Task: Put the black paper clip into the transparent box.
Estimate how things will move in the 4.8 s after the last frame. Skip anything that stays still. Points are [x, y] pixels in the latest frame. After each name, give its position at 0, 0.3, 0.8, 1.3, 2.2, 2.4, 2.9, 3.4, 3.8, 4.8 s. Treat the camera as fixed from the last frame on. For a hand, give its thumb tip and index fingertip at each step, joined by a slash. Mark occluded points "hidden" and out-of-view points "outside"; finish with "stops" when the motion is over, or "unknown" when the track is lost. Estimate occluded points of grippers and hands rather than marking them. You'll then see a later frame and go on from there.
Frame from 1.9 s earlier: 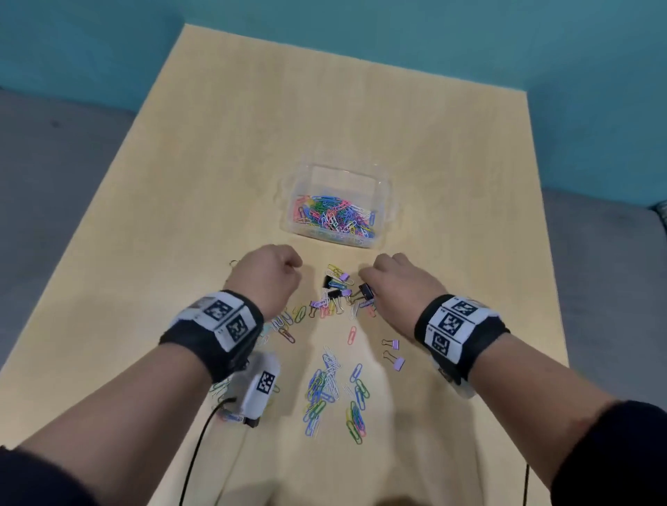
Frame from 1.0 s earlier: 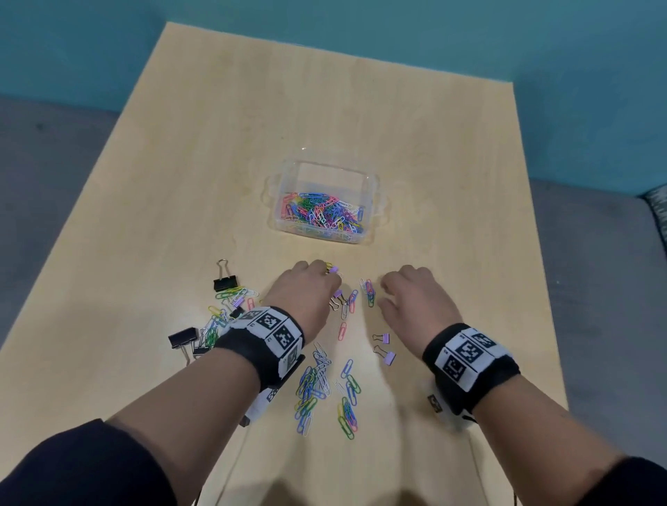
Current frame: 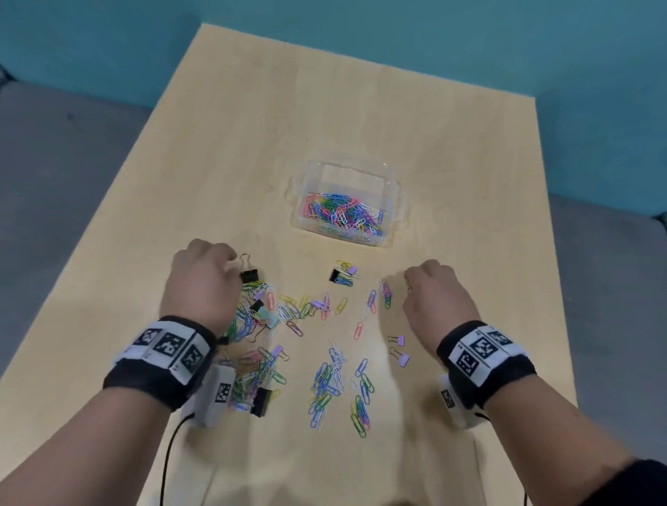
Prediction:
small black binder clip: [247, 286] [213, 281] stops
small black binder clip: [336, 275] [336, 275] [333, 277] [284, 285] [189, 299] stops
bunch of colored paper clips: [339, 388] [339, 388] [339, 388] [339, 388] [339, 388] [339, 388] [339, 388] [339, 388] [342, 368] [332, 372]
left hand: [228, 271]/[231, 261] [318, 280]/[327, 276] [322, 281]/[323, 276] [308, 279]/[311, 275] [230, 328]/[248, 310] [247, 366]/[263, 331] [247, 375]/[261, 341] [279, 378]/[290, 346] [320, 347]/[326, 311] [310, 435]/[326, 402]
right hand: [421, 298]/[412, 289] [377, 343]/[363, 316] [356, 269]/[361, 265] [358, 267]/[353, 264] [321, 341]/[326, 296] [317, 358]/[318, 316] [353, 355]/[330, 316] [367, 327]/[355, 290] [375, 355]/[357, 313] [357, 364]/[339, 315]

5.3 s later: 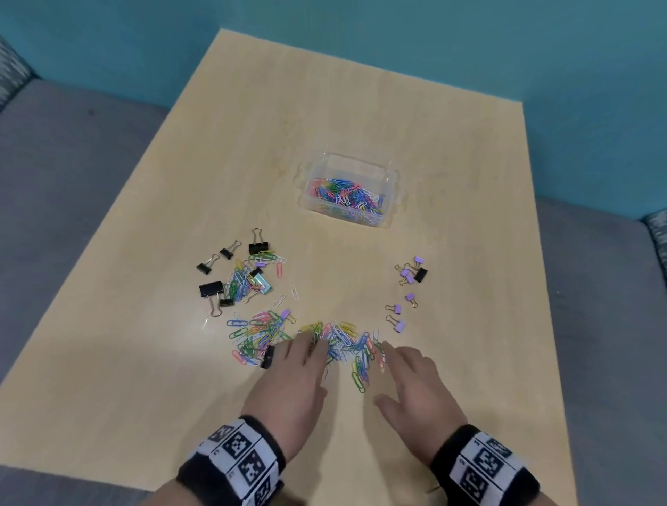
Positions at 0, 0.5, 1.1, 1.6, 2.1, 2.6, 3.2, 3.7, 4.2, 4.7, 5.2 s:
bunch of colored paper clips: [344, 344] [340, 330] [348, 301] [356, 182] hidden hidden hidden hidden hidden hidden hidden
bunch of colored paper clips: hidden hidden [346, 343] [346, 343] [345, 346] [347, 355] [346, 335] [357, 328] [357, 256] [349, 187] hidden
left hand: [317, 407]/[323, 352] [324, 328]/[329, 328] [327, 300]/[327, 295] [341, 177]/[346, 169] [318, 325]/[338, 314] [325, 370]/[333, 331] [332, 335]/[333, 333] [331, 326]/[337, 328] [329, 264]/[327, 260] [317, 181]/[327, 168] [256, 337]/[269, 329]
right hand: [380, 395]/[377, 344] [358, 337]/[346, 324] [369, 303]/[370, 301] [368, 180]/[370, 173] [374, 326]/[354, 303] [378, 392]/[366, 349] [358, 342]/[354, 334] [367, 337]/[371, 338] [376, 261]/[385, 260] [374, 180]/[379, 169] [334, 360]/[342, 322]

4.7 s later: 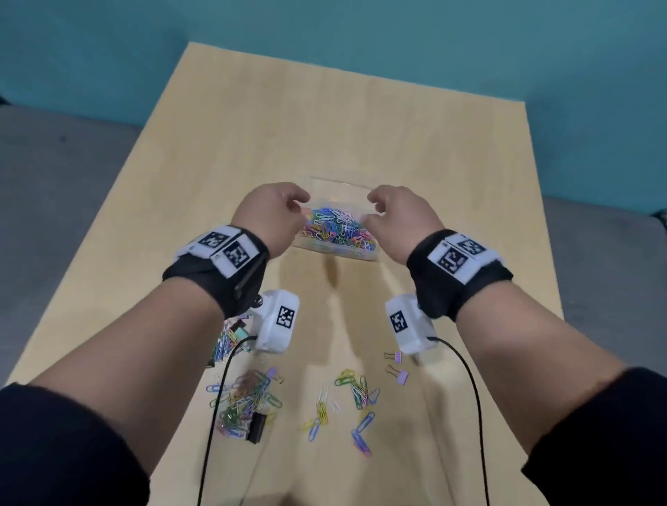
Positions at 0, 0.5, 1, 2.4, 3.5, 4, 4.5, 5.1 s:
large black binder clip: [187, 351] [187, 351] [187, 351] [149, 345] [139, 347] stops
small black binder clip: [204, 364] [204, 364] [204, 364] [204, 364] [192, 374] [162, 380] stops
light blue binder clip: [244, 339] [244, 339] [244, 339] [244, 339] [244, 339] [247, 346] [250, 353] [261, 389]
left hand: [299, 221]/[310, 204] [237, 412]/[251, 400] [231, 467]/[247, 447] [134, 393]/[152, 367] [184, 384]/[179, 380] [154, 399]/[150, 399] [191, 394]/[190, 387] [252, 379]/[244, 388]
right hand: [363, 217]/[369, 200] [327, 429]/[336, 377] [325, 477]/[324, 428] [369, 360]/[357, 340] [287, 383]/[271, 362] [264, 339]/[233, 325] [251, 354]/[254, 335] [262, 399]/[269, 374]

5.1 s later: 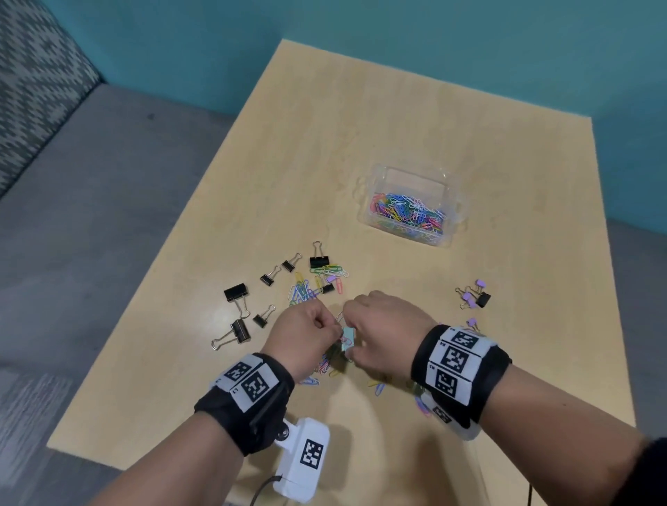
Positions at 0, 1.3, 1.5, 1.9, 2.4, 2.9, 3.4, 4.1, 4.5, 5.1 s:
light blue binder clip: [347, 337] [454, 314] stops
small purple binder clip: [330, 279] [330, 279] [334, 280] [340, 282] [341, 281] hidden hidden [433, 299] stops
bunch of colored paper clips: [324, 352] [324, 352] [324, 352] [324, 352] [324, 352] [324, 352] [324, 352] [331, 349] [340, 341] [327, 347]
left hand: [338, 329]/[334, 334] [310, 324]/[321, 296] [311, 324]/[325, 292] [307, 326]/[322, 298] [298, 331]/[313, 309] [288, 340]/[302, 316] [287, 340]/[297, 314] [316, 321]/[317, 294] [335, 345]/[334, 322] [292, 347]/[310, 328]
right hand: [346, 347]/[353, 327] [389, 310]/[372, 291] [368, 304]/[339, 273] [371, 314]/[339, 286] [367, 318]/[336, 282] [358, 328]/[328, 287] [408, 324]/[379, 288] [359, 340]/[338, 312] [443, 393]/[420, 357] [425, 430]/[412, 377]

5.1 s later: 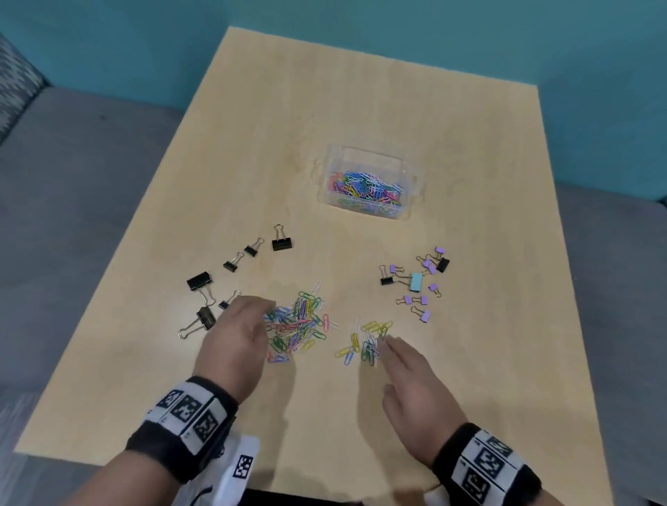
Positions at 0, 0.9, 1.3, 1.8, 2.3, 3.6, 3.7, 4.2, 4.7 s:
bunch of colored paper clips: [295, 324] [308, 326] [323, 316] [330, 305] [366, 211] hidden hidden hidden hidden
left hand: [258, 327]/[274, 307] [288, 341]/[285, 306] [300, 323]/[307, 314] [312, 301]/[317, 296] [336, 206]/[338, 200] [292, 340]/[289, 329] [289, 353]/[282, 311] [321, 319]/[331, 295] [316, 312]/[324, 313]
right hand: [391, 389]/[377, 343] [372, 367]/[368, 319] [349, 331]/[337, 311] [362, 312]/[352, 306] [396, 218]/[397, 207] [392, 348]/[380, 333] [382, 364]/[379, 319] [343, 316]/[335, 295] [353, 312]/[357, 313]

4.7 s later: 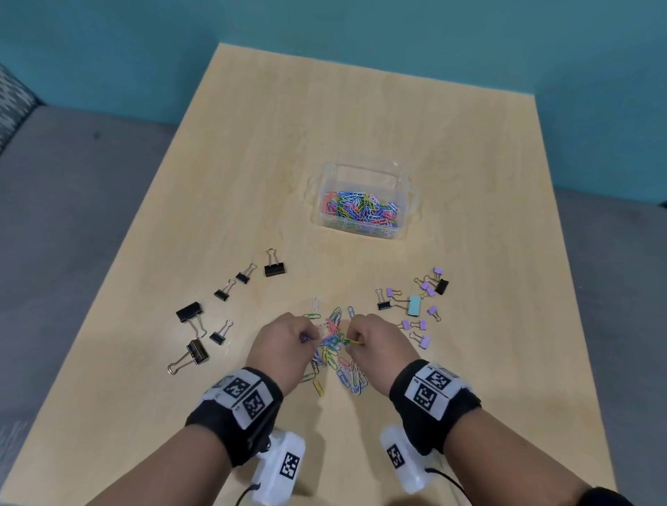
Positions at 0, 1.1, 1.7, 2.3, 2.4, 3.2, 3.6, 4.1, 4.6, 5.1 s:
bunch of colored paper clips: hidden [333, 352] [329, 367] [332, 350] [333, 350] [354, 247] [365, 199] hidden hidden hidden
left hand: [311, 342]/[318, 343] [312, 271]/[319, 257] [296, 387]/[286, 336] [315, 354]/[328, 341] [311, 348]/[326, 341] [329, 256]/[328, 250] [357, 192]/[358, 174] [315, 327]/[321, 307] [312, 366]/[314, 334] [285, 408]/[275, 357]
right hand: [349, 341]/[353, 343] [377, 279]/[372, 267] [373, 386]/[362, 341] [350, 358]/[337, 346] [349, 354]/[343, 349] [373, 259]/[383, 253] [377, 192]/[382, 186] [364, 346]/[360, 314] [371, 392]/[355, 355] [373, 416]/[379, 361]

